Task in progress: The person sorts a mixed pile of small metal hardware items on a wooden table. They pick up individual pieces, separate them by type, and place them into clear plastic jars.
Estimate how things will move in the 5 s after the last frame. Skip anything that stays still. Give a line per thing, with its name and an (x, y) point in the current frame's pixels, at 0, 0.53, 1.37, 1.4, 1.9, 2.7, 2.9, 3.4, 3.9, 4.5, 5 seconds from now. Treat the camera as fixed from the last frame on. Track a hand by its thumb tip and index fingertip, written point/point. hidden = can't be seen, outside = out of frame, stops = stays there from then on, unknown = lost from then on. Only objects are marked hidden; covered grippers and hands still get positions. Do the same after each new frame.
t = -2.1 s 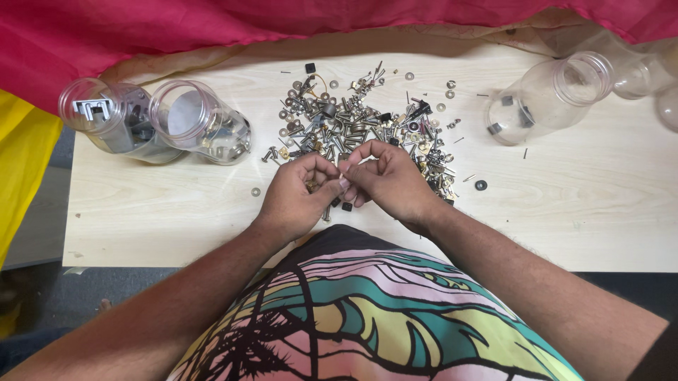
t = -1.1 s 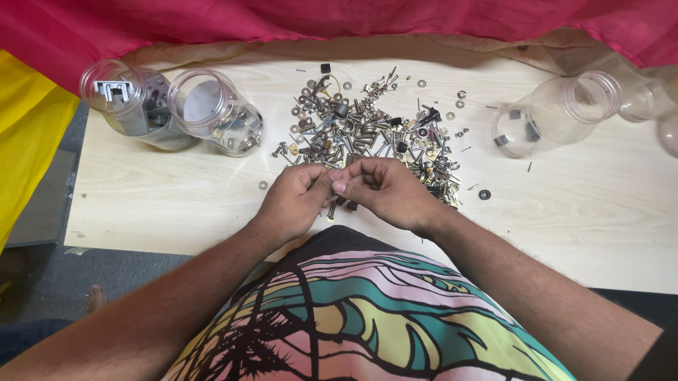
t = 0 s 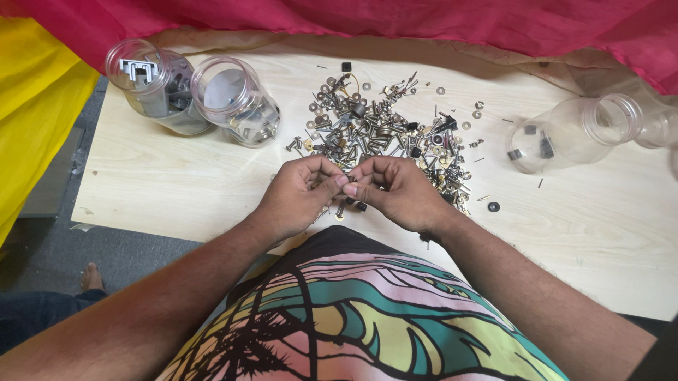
small dark metal fitting: (346, 179) (348, 175) (361, 168) (362, 168) (357, 164) (223, 143) (185, 127) (153, 113) hidden hidden hidden
left hand: (342, 181)/(345, 185) (342, 178)/(345, 179) (334, 171)/(336, 145) (333, 170)/(335, 144) (361, 192)/(372, 153) (243, 150)/(232, 129) (212, 133)/(189, 120) (171, 126)/(153, 105) (277, 177)/(263, 160) (285, 187)/(284, 172) (287, 190)/(281, 181)
right hand: (349, 190)/(349, 187) (350, 187)/(350, 181) (363, 177)/(366, 174) (365, 177)/(368, 174) (363, 169)/(361, 181) (384, 212)/(382, 174) (395, 203)/(388, 179) (396, 202)/(396, 173) (407, 188)/(408, 183) (406, 189)/(408, 177) (410, 174)/(415, 171)

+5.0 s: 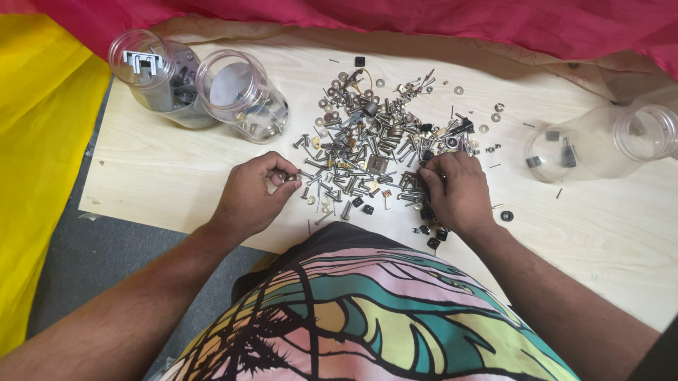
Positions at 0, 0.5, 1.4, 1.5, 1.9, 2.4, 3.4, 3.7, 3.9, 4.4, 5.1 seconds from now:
clear plastic jar with black parts: (599, 144) (599, 144) (599, 144) (599, 144) (599, 144) (599, 144) (586, 147) (486, 100) (368, 133) (330, 165) (353, 183)
long black plastic piece: (462, 127) (462, 127) (462, 127) (462, 127) (462, 127) (469, 148) (626, 166) (514, 140) (409, 164) (382, 181) (376, 171)
left hand: (300, 186)/(293, 177) (308, 177)/(301, 176) (312, 190)/(313, 185) (312, 188)/(314, 183) (319, 182)/(322, 182) (315, 190)/(319, 188) (314, 190)/(323, 173) (337, 144)/(332, 129) (356, 138)/(342, 110) (354, 207)/(348, 143) (371, 209)/(363, 126)
right hand: (425, 174)/(430, 171) (441, 185)/(449, 183) (454, 204)/(459, 203) (466, 197)/(468, 199) (501, 156)/(493, 166) (462, 155)/(471, 142) (595, 150)/(609, 157) (487, 131)/(501, 123) (389, 167)/(393, 152) (364, 192)/(366, 180) (365, 178)/(360, 149)

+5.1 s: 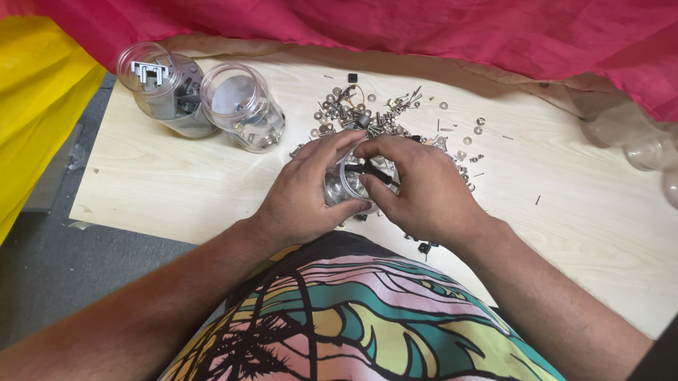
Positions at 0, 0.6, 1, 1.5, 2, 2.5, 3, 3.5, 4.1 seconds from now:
clear plastic jar with black parts: (356, 178) (363, 169) (386, 157) (538, 142) (573, 160) stops
long black plastic piece: (373, 171) (360, 177) (374, 159) (494, 149) hidden hidden hidden hidden hidden
black round washer: (496, 222) (496, 222) (496, 222) (496, 222) (496, 222) (504, 236) hidden hidden hidden
handful of black square plastic caps: (425, 248) (425, 248) (425, 248) (425, 248) (425, 248) (425, 248) (425, 248) (444, 234) (421, 242)
left hand: (367, 210)/(359, 130) (370, 204)/(350, 130) (379, 189)/(364, 120) (358, 185)/(351, 147) (310, 210)/(314, 183) (305, 200)/(312, 183) (363, 202)/(368, 190) (371, 214)/(393, 210) (347, 214)/(354, 209)
right hand: (362, 179)/(357, 152) (381, 159)/(369, 146) (388, 205)/(433, 111) (496, 167)/(564, 143) (509, 206)/(566, 206) (481, 235)/(489, 236) (461, 243)/(466, 250) (436, 237)/(442, 238) (413, 248)/(433, 244)

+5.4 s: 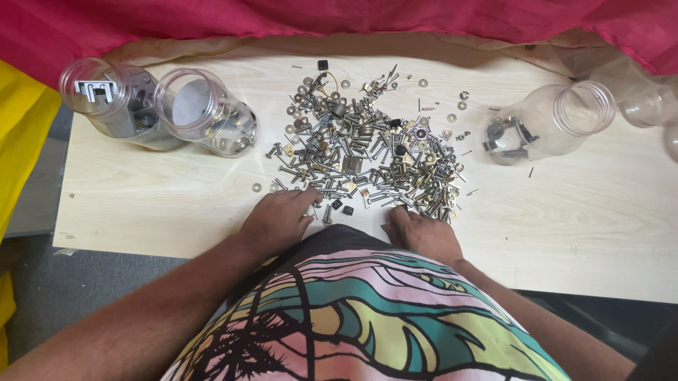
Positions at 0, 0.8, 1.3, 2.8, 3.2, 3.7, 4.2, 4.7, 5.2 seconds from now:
clear plastic jar with black parts: (547, 123) (547, 123) (547, 123) (547, 123) (547, 123) (510, 87) (521, 99) stops
handful of black square plastic caps: hidden hidden (375, 196) (631, 86) hidden hidden hidden hidden hidden
left hand: (311, 218)/(318, 198) (310, 215)/(317, 202) (342, 174)/(376, 147) (294, 198)/(297, 191) (294, 197)/(297, 192) (292, 199)/(296, 191) (305, 217)/(300, 189) (314, 218)/(301, 195) (306, 202)/(304, 203)
right hand: (386, 228)/(397, 219) (411, 196)/(412, 191) (381, 169)/(355, 180) (608, 99)/(596, 90) (579, 101)/(584, 94) (530, 89)/(541, 70) (392, 239)/(395, 188) (383, 218)/(376, 183) (389, 203)/(386, 189)

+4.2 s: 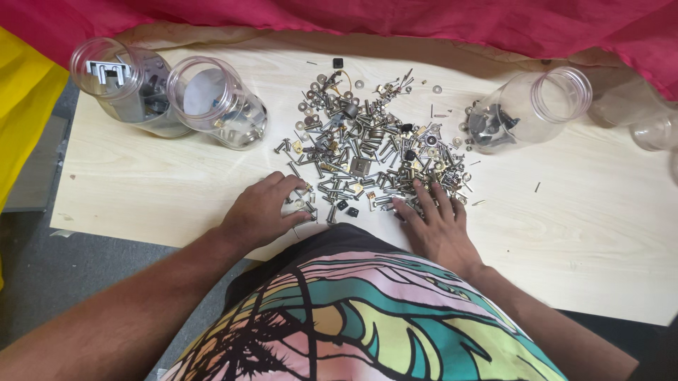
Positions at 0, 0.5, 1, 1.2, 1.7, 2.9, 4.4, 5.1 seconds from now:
left hand: (305, 218)/(301, 189) (314, 220)/(302, 196) (307, 203)/(305, 203) (307, 198)/(306, 198) (304, 195)/(302, 194) (308, 197)/(315, 192) (317, 204)/(325, 195) (313, 206)/(324, 199)
right hand: (390, 246)/(396, 195) (382, 224)/(378, 189) (390, 209)/(388, 195) (395, 204)/(401, 197) (410, 212)/(414, 202) (394, 217)/(389, 201) (389, 207)/(395, 165) (388, 215)/(393, 174)

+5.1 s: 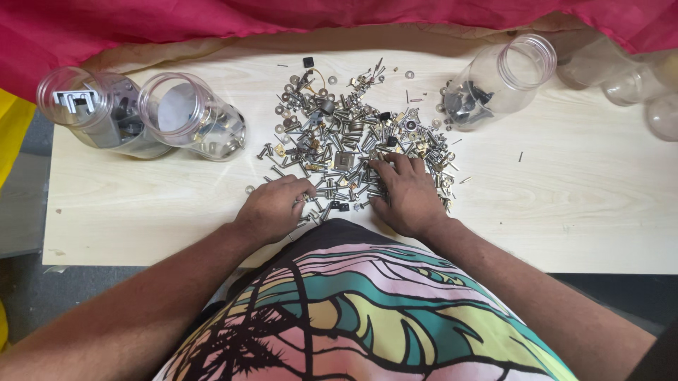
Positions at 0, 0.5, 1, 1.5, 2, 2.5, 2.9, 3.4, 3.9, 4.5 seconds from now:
left hand: (301, 202)/(312, 195) (296, 188)/(306, 183) (300, 177)/(307, 171) (322, 208)/(325, 184) (314, 197)/(308, 190) (317, 193)/(321, 176) (318, 180)/(319, 178) (315, 187)/(318, 182) (316, 185)/(323, 170) (321, 197)/(332, 180)
right hand: (377, 203)/(376, 162) (380, 201)/(376, 179) (389, 194)/(401, 188) (379, 197)/(373, 182) (392, 177)/(390, 173) (411, 176)/(409, 178) (396, 184)/(400, 169) (386, 184)/(391, 167) (378, 192)/(378, 158) (380, 195)/(379, 179)

